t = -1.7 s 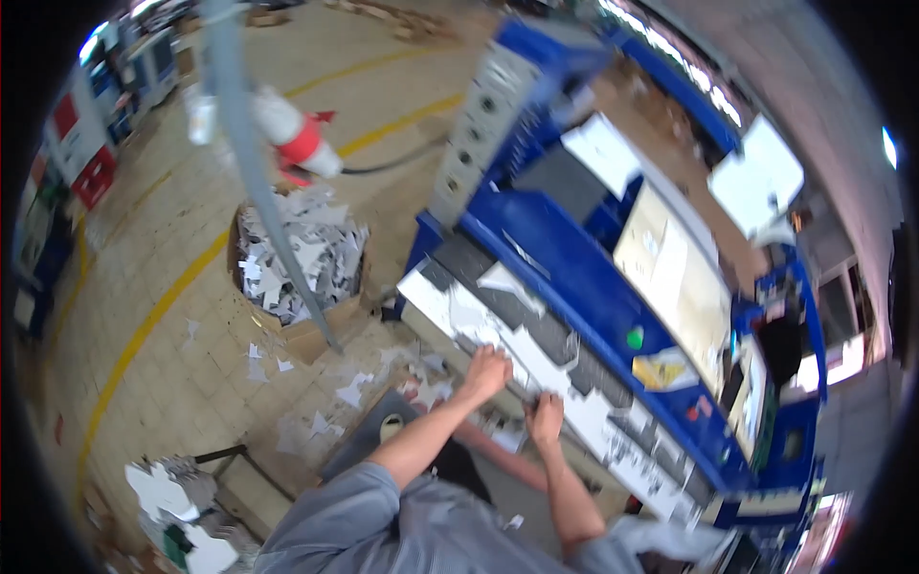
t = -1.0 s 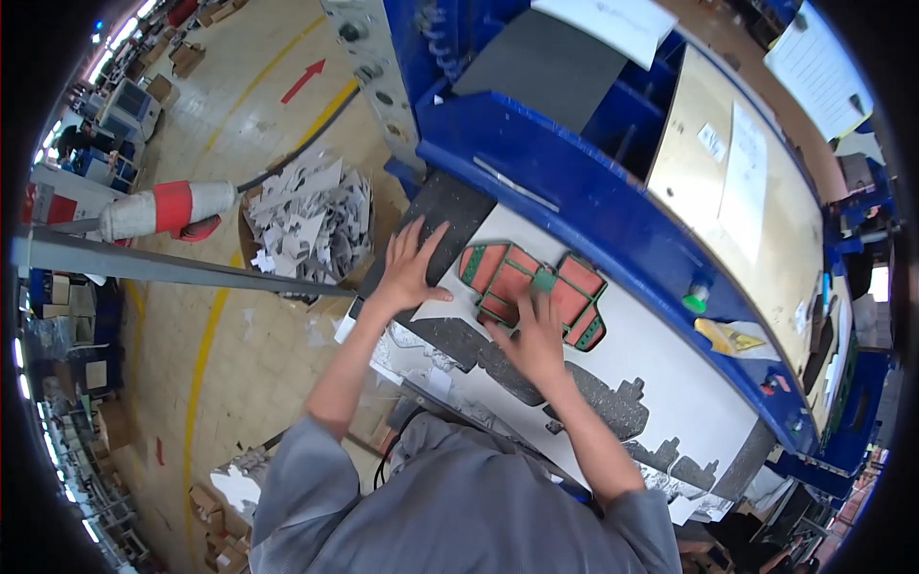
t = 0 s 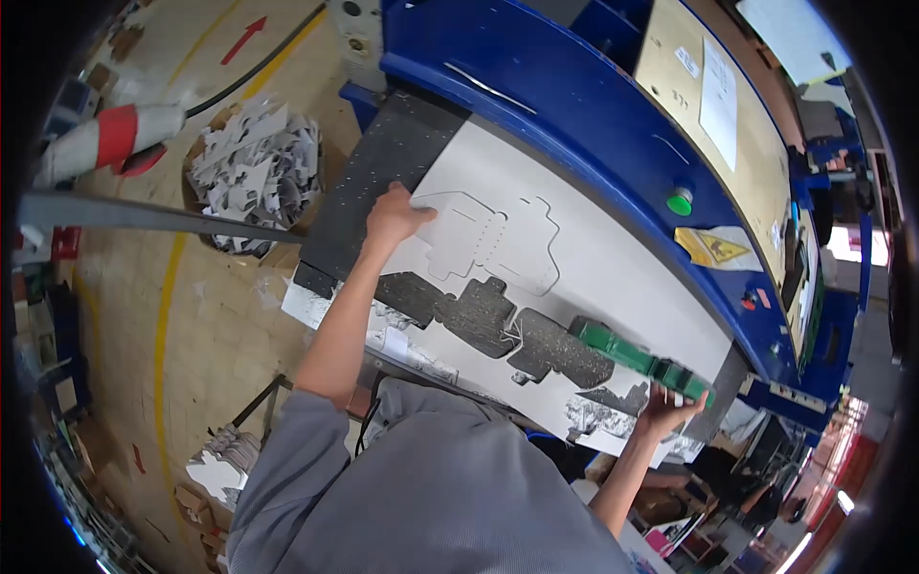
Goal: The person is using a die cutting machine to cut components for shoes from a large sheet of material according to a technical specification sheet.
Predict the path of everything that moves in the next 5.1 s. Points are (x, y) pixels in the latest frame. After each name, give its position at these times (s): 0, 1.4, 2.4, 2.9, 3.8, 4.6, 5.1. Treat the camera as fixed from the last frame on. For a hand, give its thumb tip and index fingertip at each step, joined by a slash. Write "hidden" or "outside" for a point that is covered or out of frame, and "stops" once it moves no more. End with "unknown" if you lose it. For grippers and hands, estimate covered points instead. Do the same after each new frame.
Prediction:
green and red cutting die: (642, 362) (653, 365) (586, 292) (595, 281) (601, 268) (594, 249) (600, 254)
left hand: (431, 216)/(400, 192) (504, 256)/(510, 211) (538, 269)/(539, 225) (538, 261)/(540, 238) (534, 239)/(545, 223) (512, 222)/(515, 197) (524, 230)/(536, 189)
right hand: (706, 393)/(695, 379) (672, 369)/(701, 352) (620, 343)/(641, 327) (626, 324)/(640, 315) (619, 317)/(634, 310) (621, 294)/(640, 282) (624, 297)/(642, 287)

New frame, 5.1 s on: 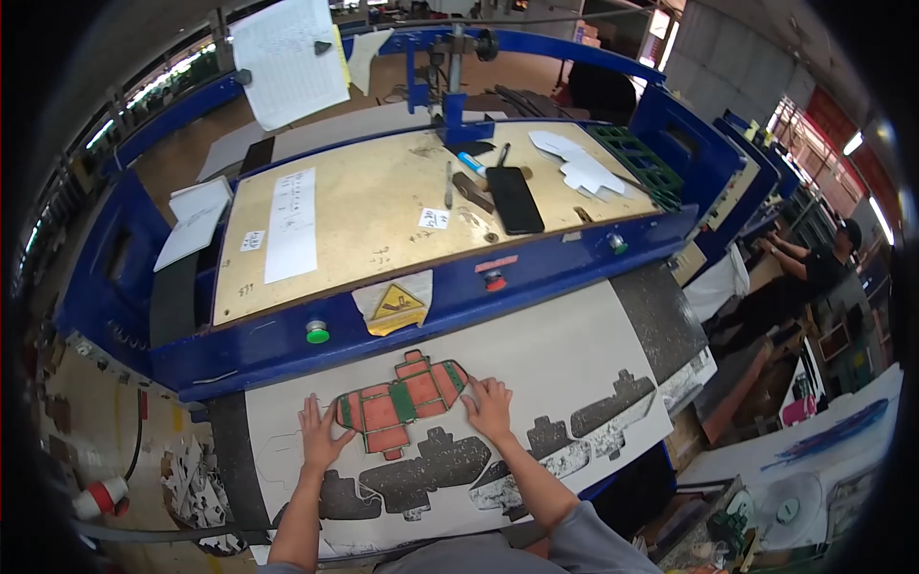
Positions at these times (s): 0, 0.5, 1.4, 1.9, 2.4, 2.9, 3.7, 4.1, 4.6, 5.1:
green and red cutting die: (402, 402) (406, 407) (388, 413) (432, 415) (426, 412) (426, 406) (418, 416) (431, 419) (418, 409) (379, 418)
left hand: (353, 433)/(332, 402) (364, 441)/(342, 408) (374, 452)/(347, 420) (379, 448)/(352, 417) (372, 445)/(350, 422) unknown
right hand: (467, 399)/(471, 377) (469, 406)/(477, 385) (409, 389)/(410, 383) (495, 401)/(495, 394) (486, 406)/(482, 384) (483, 396)/(481, 393) (479, 405)/(475, 385) (493, 409)/(486, 392) (481, 401)/(485, 380) (419, 407)/(419, 406)

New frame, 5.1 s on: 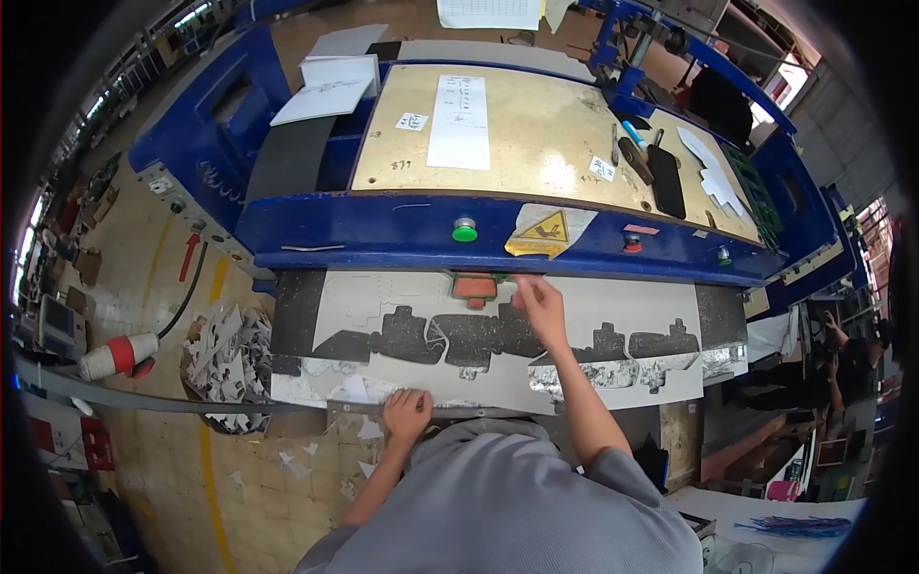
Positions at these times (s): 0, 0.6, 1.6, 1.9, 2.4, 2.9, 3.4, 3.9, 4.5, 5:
green and red cutting die: (481, 284) (481, 284) (481, 284) (481, 284) (495, 274) (499, 297) (512, 304) (615, 297) (549, 350) (536, 352)
dark sliding cutting board: (503, 337) (506, 326) (498, 320) (494, 340) (523, 331) stops
left hand: (428, 395)/(423, 400) (436, 362)/(430, 365) (439, 369)/(430, 369) (438, 397)/(431, 397) (425, 273)/(417, 259) unknown
right hand: (520, 284)/(517, 287) (463, 345)/(474, 345) (478, 384)/(484, 368) (478, 415)/(485, 397) (452, 307)/(465, 271) (469, 316)/(477, 272) (487, 324)/(507, 279) (616, 297)/(643, 282) (520, 361)/(524, 333) (800, 418)/(808, 404)

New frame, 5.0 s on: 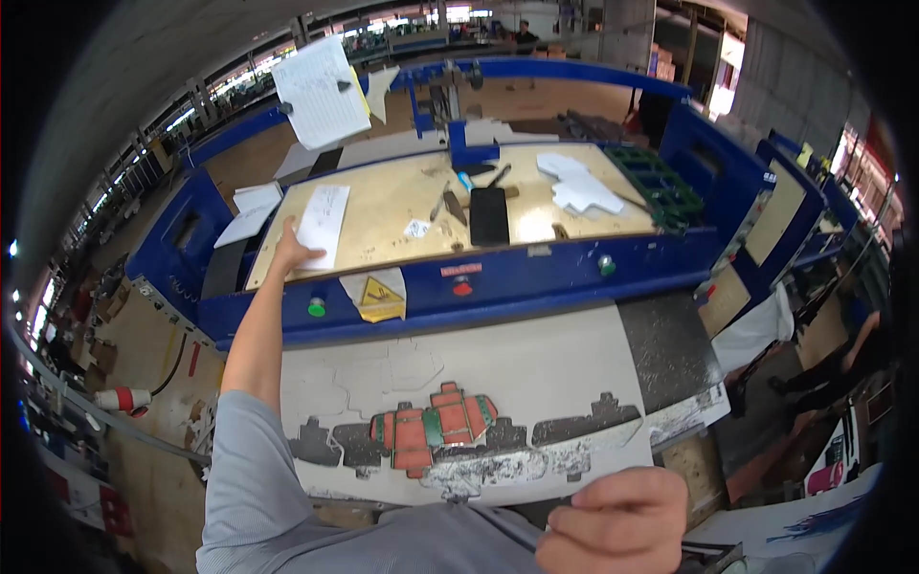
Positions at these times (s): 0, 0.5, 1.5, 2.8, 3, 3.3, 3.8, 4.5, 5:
green and red cutting die: (432, 428) (432, 428) (432, 428) (432, 428) (432, 428) (432, 428) (395, 429) (436, 439) (463, 407)
white handwritten specification strip: (322, 225) (288, 193) (309, 182) (290, 206) (306, 225) (304, 241) (291, 260) stops
left hand: (320, 251)/(290, 216) (306, 239)/(298, 231) (327, 236)/(326, 227) (313, 237)/(308, 226) (327, 243)/(297, 223) (334, 249)/(305, 224) (326, 416)/(322, 401) (312, 399)/(288, 397) (308, 400)/(296, 399)
right hand: (546, 567)/(533, 559) (309, 414)/(293, 403) (329, 227)/(344, 205) (320, 235)/(334, 205) (330, 234)/(338, 209) (347, 238)/(352, 223) (419, 417)/(409, 376) (453, 458)/(437, 408) (490, 427)/(476, 378)

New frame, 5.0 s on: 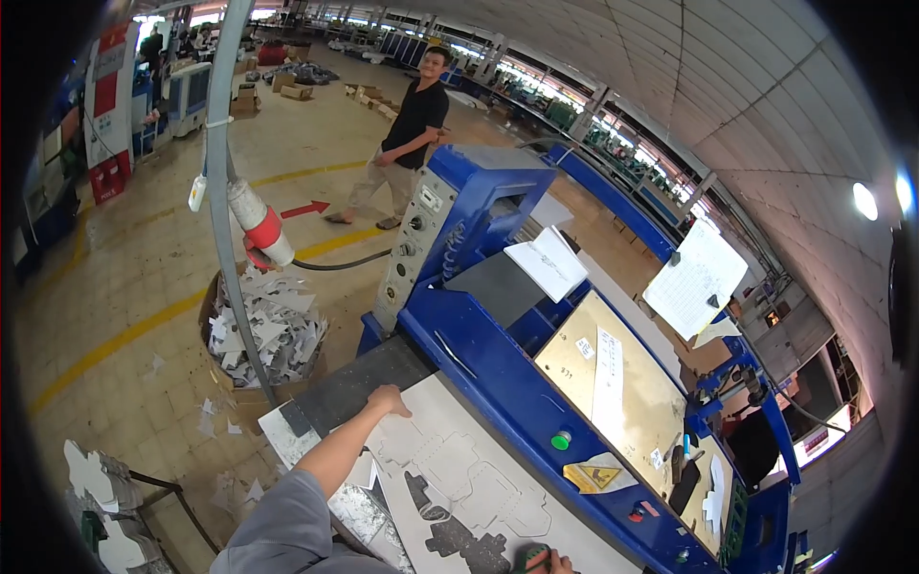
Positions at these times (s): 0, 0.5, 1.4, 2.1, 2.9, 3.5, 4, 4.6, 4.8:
green and red cutting die: (534, 560) (530, 566) outside stops
large pale sheet of material: (481, 495) (464, 472) (476, 520) (470, 522) (476, 516) (471, 525) (479, 529) stops
stack of pale die-cut pieces: (428, 445) (419, 444) (435, 451) (426, 446) (463, 441) (480, 460) stops
left hand: (409, 418)/(392, 398) (410, 408)/(408, 417) (400, 416)/(374, 412) (385, 422)/(374, 410) (395, 414)/(382, 410) (438, 443)/(433, 456) (443, 441)/(435, 457) (439, 444)/(437, 452) (437, 441)/(437, 448)
right hand: outside/(550, 543) (438, 458)/(457, 429) (446, 440)/(458, 425) (429, 423)/(432, 406) (473, 422)/(483, 406) (491, 436)/(491, 430) (503, 450)/(520, 444) (503, 455)/(511, 450) (500, 456)/(507, 455)

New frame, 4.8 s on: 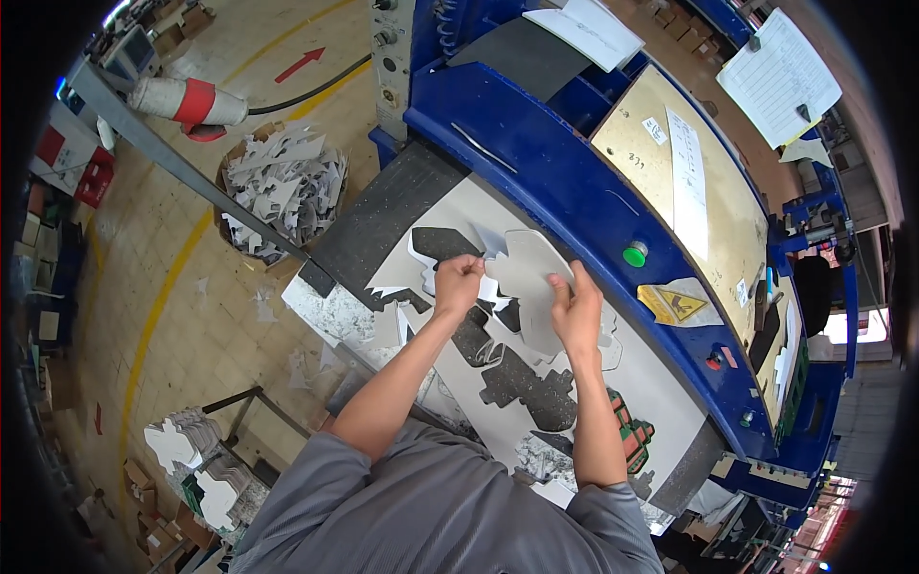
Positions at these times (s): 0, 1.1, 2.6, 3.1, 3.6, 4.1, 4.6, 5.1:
green and red cutting die: (626, 432) (626, 432) (626, 421) (654, 439) stops
large pale sheet of material: (538, 366) (563, 349) (578, 372) stops
stack of pale die-cut pieces: (531, 290) (655, 379) hidden hidden hidden hidden hidden hidden
stack of pale die-cut pieces: (596, 344) (596, 344) (613, 326) (619, 328) (633, 336) (662, 394) (693, 403) (704, 431)
left hand: (480, 262)/(483, 270) (437, 252)/(431, 234) (536, 283)/(531, 284) (535, 288)/(537, 290) (522, 276)/(524, 282) (558, 331)/(560, 295) (586, 360)/(582, 345) (596, 347)/(595, 338)
right hand: (555, 276)/(564, 273) (691, 375)/(689, 367) (587, 433)/(621, 388) (604, 380)/(590, 379) (576, 347)/(569, 341) (634, 406)/(631, 404) (611, 372)/(618, 371) (616, 391)/(636, 393)

